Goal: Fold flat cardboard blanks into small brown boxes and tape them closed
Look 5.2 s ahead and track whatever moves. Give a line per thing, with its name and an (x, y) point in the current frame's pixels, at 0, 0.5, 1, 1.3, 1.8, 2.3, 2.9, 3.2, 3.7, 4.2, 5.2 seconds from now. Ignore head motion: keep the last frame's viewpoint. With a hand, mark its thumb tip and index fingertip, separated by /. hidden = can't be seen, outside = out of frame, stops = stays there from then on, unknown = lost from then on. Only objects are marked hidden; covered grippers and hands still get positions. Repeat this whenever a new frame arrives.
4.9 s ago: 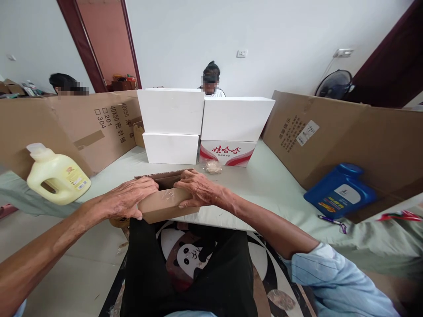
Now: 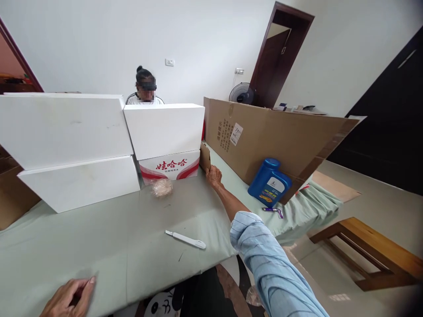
small brown cardboard box: (15, 194) (15, 194) (15, 194) (15, 194) (15, 194) outside outside (69, 263) (110, 254) (120, 238) (111, 248)
right hand: (208, 169)/(206, 170) (210, 168)/(210, 166) (211, 171)/(213, 170) (196, 183)/(198, 186) (188, 211)/(189, 211) (189, 211)/(189, 212) (188, 209)/(189, 211) (162, 230)/(163, 218) (134, 288)/(135, 235) (145, 246)/(144, 243) (142, 220)/(146, 237)

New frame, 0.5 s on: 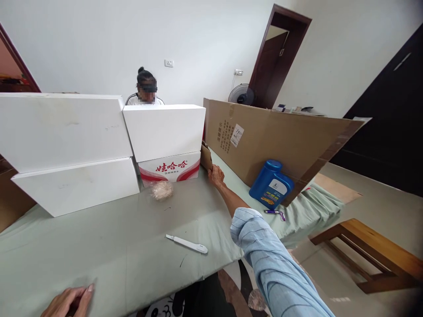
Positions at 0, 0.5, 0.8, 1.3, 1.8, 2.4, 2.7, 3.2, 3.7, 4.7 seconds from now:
small brown cardboard box: (13, 198) (13, 198) (13, 198) (13, 198) outside outside (66, 272) (109, 260) (119, 243) (110, 254)
right hand: (210, 170)/(210, 167) (212, 173)/(213, 171) (197, 186)/(199, 189) (189, 214)/(189, 214) (190, 215)/(190, 215) (189, 212)/(189, 214) (163, 236)/(163, 223) (133, 299)/(134, 241) (146, 255)/(144, 251) (141, 226)/(146, 243)

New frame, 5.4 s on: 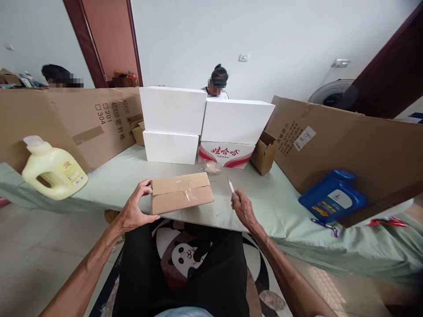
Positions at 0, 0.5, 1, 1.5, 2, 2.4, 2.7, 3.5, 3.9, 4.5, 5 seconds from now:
white utility knife: (233, 191) (197, 197) (196, 196) (195, 192) (203, 183) (224, 175) (222, 202) (236, 210) stops
left hand: (157, 213)/(152, 195) (156, 216)/(152, 197) (156, 216)/(152, 196) (156, 215)/(153, 195) (155, 213)/(152, 194) (153, 213)/(150, 192) (153, 213)/(153, 191) (168, 189)/(170, 184) (170, 184)/(174, 184) (174, 183)/(177, 186) (180, 194)/(183, 195)
right hand: (231, 193)/(228, 198) (206, 200)/(196, 194) (205, 195)/(202, 199) (201, 187)/(209, 195) (205, 178)/(217, 186) (226, 178)/(228, 184) (224, 199)/(225, 203) (190, 198)/(191, 190) (188, 198)/(190, 190) (197, 192)/(193, 192) (197, 187)/(195, 193)

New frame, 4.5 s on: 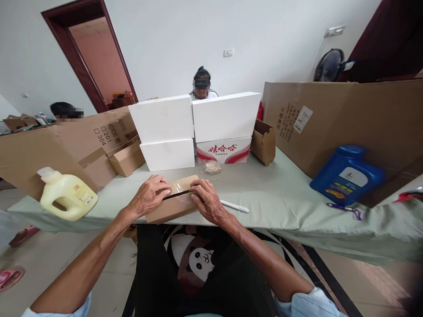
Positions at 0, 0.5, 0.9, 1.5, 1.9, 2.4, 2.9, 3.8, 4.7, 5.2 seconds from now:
left hand: (169, 189)/(173, 192) (177, 199)/(180, 199) (176, 195)/(180, 196) (175, 191)/(179, 191) (175, 191)/(178, 193) (174, 191)/(181, 187) (168, 186)/(170, 191) (156, 189)/(161, 186) (154, 200)/(154, 190) (148, 200)/(154, 188)
right hand: (192, 194)/(188, 195) (191, 190)/(191, 196) (189, 186)/(189, 192) (186, 182)/(187, 188) (186, 180)/(187, 187) (185, 181)/(187, 187) (185, 182)/(188, 188) (187, 190)/(189, 194) (187, 203)/(188, 197) (191, 199)/(195, 191)

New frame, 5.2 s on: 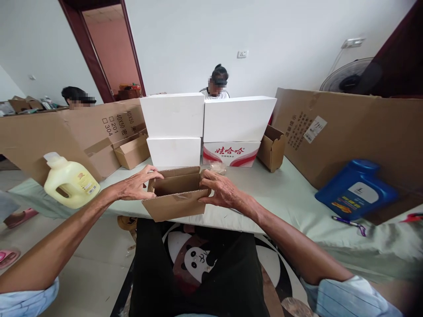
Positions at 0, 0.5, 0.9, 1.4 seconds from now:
left hand: (155, 196)/(160, 185) (143, 207)/(146, 184) (151, 204)/(147, 182) (151, 203)/(148, 182)
right hand: (198, 199)/(203, 191) (197, 197)/(202, 190) (186, 192)/(197, 187) (188, 190)/(196, 191)

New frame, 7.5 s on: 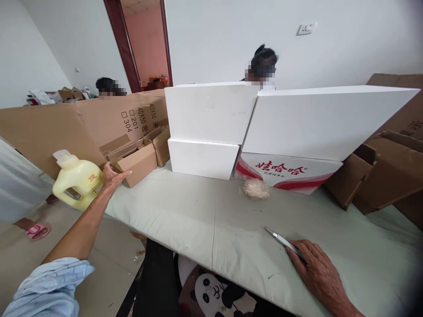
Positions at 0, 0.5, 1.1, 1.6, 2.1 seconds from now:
small brown cardboard box: (134, 163) (136, 172) (139, 186) (207, 248) (208, 259)
white utility knife: (286, 244) (286, 244) (285, 242) (291, 252) outside
right hand: (288, 249)/(286, 245) (288, 248)/(286, 245) (288, 246)/(285, 245) (287, 246)/(282, 243) (261, 274)/(252, 251)

